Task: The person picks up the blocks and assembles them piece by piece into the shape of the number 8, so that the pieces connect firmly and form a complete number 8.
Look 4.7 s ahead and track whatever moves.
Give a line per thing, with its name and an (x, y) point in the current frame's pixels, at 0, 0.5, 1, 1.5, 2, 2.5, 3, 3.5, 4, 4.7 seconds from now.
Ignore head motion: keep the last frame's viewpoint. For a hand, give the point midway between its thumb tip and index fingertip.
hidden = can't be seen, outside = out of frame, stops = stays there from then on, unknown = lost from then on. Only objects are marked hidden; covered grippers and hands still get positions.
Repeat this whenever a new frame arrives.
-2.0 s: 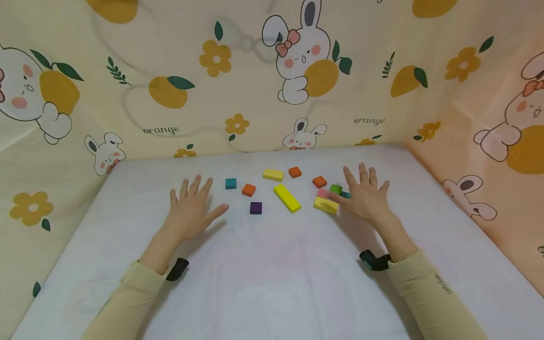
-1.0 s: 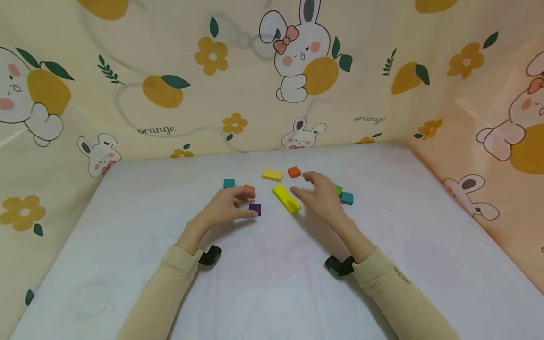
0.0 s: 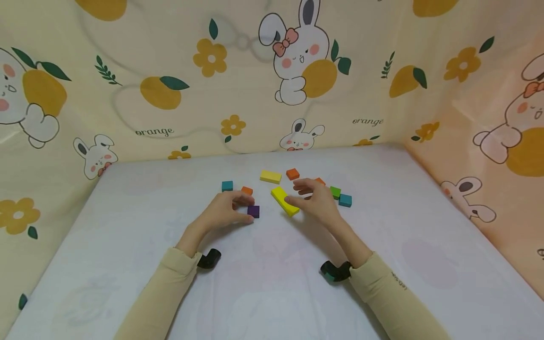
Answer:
long bright yellow block: (285, 200) (285, 200) (285, 200) (285, 201) (284, 205) (276, 220) stops
right hand: (294, 191) (293, 195) (292, 203) (296, 205) (298, 205) (290, 218) stops

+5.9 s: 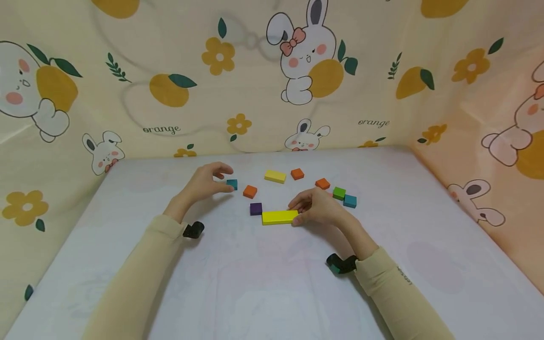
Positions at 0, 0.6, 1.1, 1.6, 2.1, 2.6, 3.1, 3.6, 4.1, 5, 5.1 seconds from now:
teal square block: (232, 184) (232, 184) (232, 184) (229, 184) (236, 209) (253, 226) (259, 228) stops
left hand: (238, 180) (234, 184) (236, 184) (234, 185) (240, 210) (257, 226) (264, 228) stops

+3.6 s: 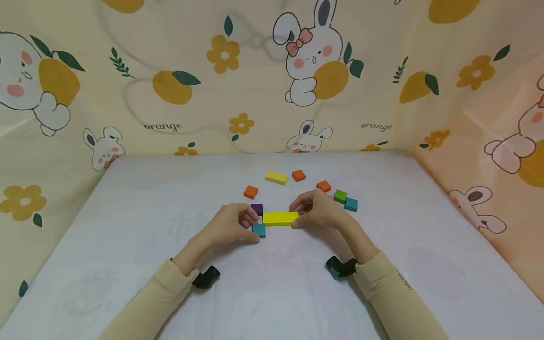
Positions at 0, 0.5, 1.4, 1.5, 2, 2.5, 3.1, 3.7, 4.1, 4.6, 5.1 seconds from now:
right hand: (296, 217) (296, 218) (297, 218) (297, 218) (296, 218) (296, 217) (310, 197) (346, 186) (357, 196) (358, 201) (359, 204)

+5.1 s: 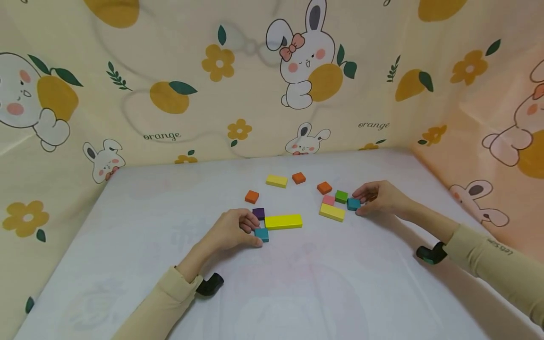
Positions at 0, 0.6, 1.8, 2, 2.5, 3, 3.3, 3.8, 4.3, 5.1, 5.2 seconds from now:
teal square block: (354, 204) (358, 196) (313, 195) (310, 196) (299, 203) (303, 208) stops
right hand: (360, 204) (364, 196) (320, 194) (316, 196) (306, 203) (309, 206) stops

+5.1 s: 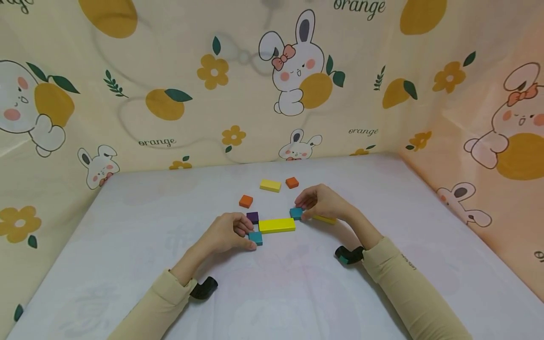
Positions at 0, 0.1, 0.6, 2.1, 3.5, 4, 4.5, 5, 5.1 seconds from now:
green square block: hidden hidden (334, 200) (334, 200) (331, 189) (309, 219) (307, 232) stops
right hand: (303, 211) (302, 209) (325, 187) (342, 200) (339, 189) (318, 217) (315, 233) (311, 235) (311, 234)

